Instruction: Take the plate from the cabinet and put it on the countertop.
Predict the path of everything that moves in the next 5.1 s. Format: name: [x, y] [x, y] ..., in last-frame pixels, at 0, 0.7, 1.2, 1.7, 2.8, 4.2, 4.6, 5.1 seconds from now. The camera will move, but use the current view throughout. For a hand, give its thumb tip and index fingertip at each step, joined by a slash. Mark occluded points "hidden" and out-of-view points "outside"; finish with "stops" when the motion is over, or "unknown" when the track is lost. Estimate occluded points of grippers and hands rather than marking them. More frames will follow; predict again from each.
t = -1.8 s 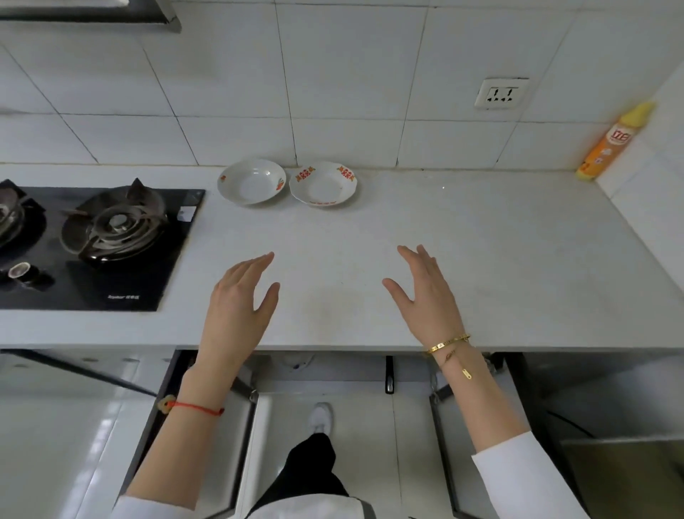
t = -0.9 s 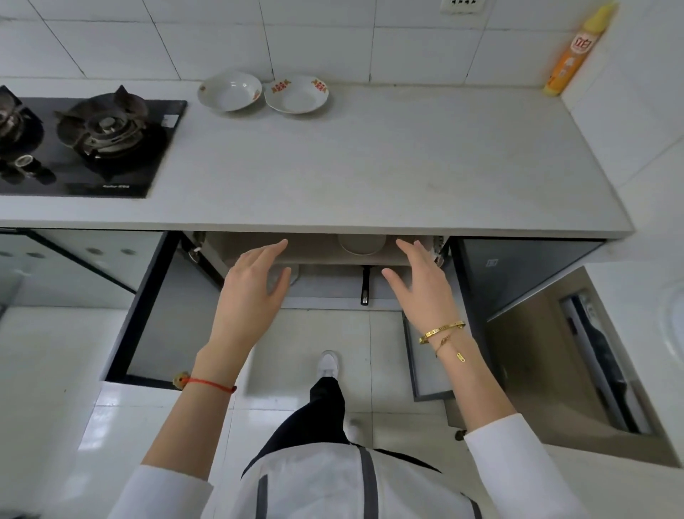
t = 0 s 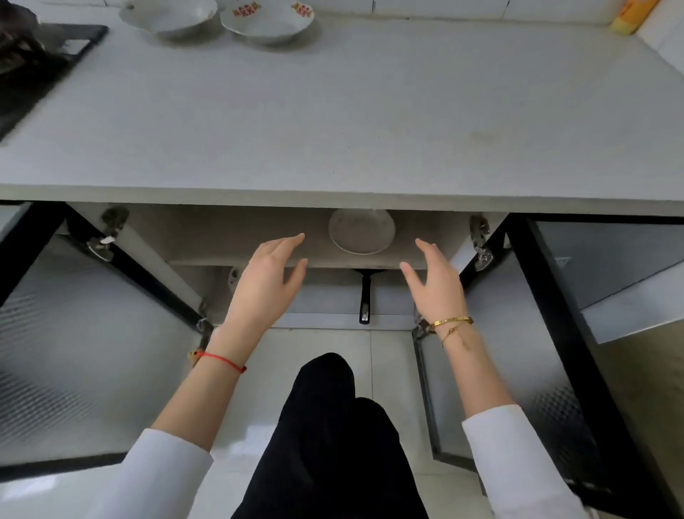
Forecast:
white plate with pink flowers: [361, 230] [361, 230] [361, 231] [359, 239] [317, 314] [304, 234] [358, 62] outside
left hand: [301, 259]/[300, 232] [318, 251]/[318, 237] [331, 235]/[326, 237] [329, 246]/[327, 250] [283, 333]/[282, 315] [213, 295]/[207, 242] [175, 181]/[172, 78] outside
right hand: [404, 262]/[418, 240] [389, 247]/[398, 233] [385, 239]/[393, 235] [383, 249]/[387, 243] [351, 326]/[356, 301] [387, 274]/[409, 222] [526, 144]/[546, 35] [469, 1]/outside

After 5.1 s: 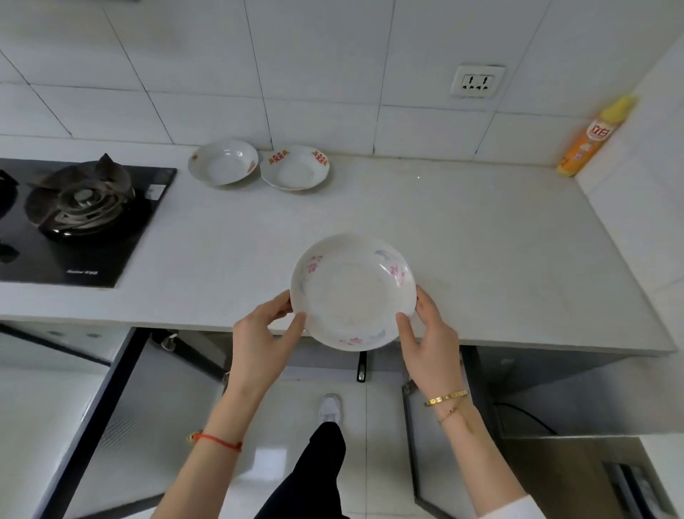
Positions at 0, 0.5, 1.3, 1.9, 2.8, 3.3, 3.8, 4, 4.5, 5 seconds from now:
white plate with pink flowers: [353, 292] [370, 200] [370, 169] stops
left hand: [302, 315]/[304, 291] [331, 210]/[332, 195] [345, 178]/[343, 168] [346, 179]/[344, 172] [337, 175]/[329, 160] [287, 191]/[277, 168] [182, 287]/[176, 253] [139, 346]/[137, 306] [73, 450]/[74, 400] [121, 463]/[121, 421]
right hand: [402, 314]/[411, 281] [407, 214]/[416, 192] [402, 178]/[402, 162] [396, 180]/[396, 166] [390, 174]/[394, 162] [360, 170]/[362, 151] [295, 260]/[301, 227] [269, 326]/[281, 286] [238, 434]/[255, 380] [261, 431]/[273, 389]

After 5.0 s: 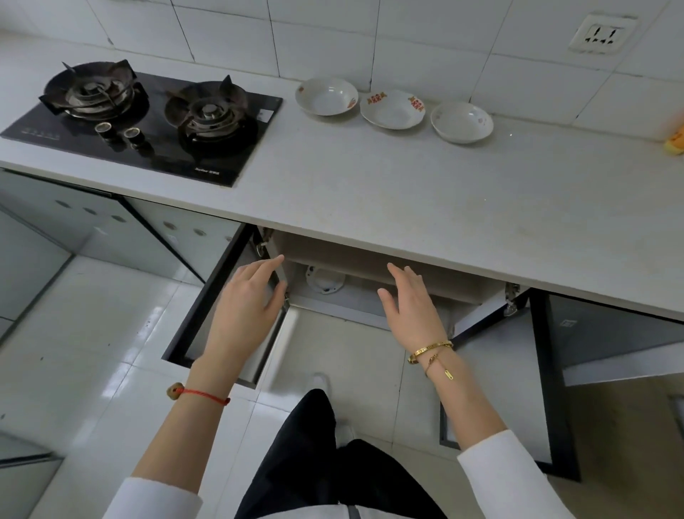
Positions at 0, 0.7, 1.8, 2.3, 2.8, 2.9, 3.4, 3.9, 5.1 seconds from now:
scalloped plate with blue flowers: [326, 278] [326, 278] [326, 278] [322, 279] [322, 280] [322, 282] [320, 296] [314, 305] [306, 275]
left hand: [280, 284]/[280, 256] [296, 281]/[296, 271] [305, 284]/[301, 275] [306, 283]/[300, 276] [308, 287]/[309, 280] [308, 290]/[310, 284] [306, 306]/[301, 296] [294, 311]/[290, 300] [290, 291]/[283, 278]
right hand: [384, 287]/[391, 263] [351, 288]/[355, 278] [340, 283]/[346, 276] [337, 284]/[342, 275] [339, 287]/[340, 280] [340, 289]/[340, 282] [338, 305]/[340, 291] [334, 309]/[333, 294] [334, 287]/[335, 268]

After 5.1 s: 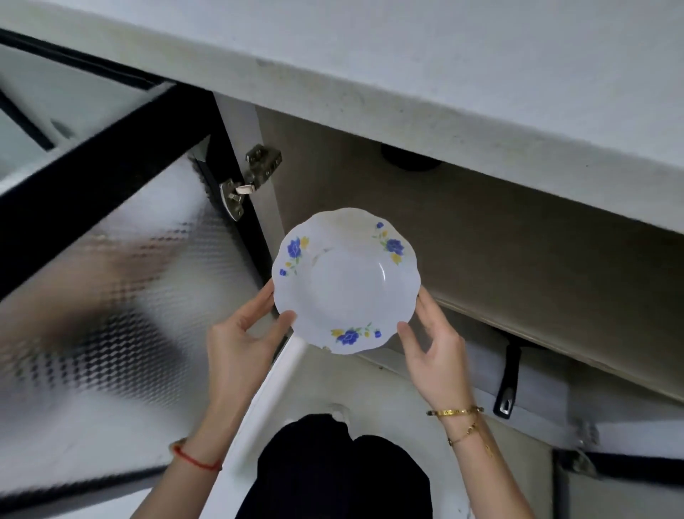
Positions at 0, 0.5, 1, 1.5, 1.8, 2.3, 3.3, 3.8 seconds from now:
scalloped plate with blue flowers: [346, 280] [287, 304] hidden hidden hidden hidden outside outside
left hand: [293, 315]/[281, 281] [143, 424]/[118, 328] unknown
right hand: [401, 324]/[412, 278] [443, 399]/[455, 275] unknown

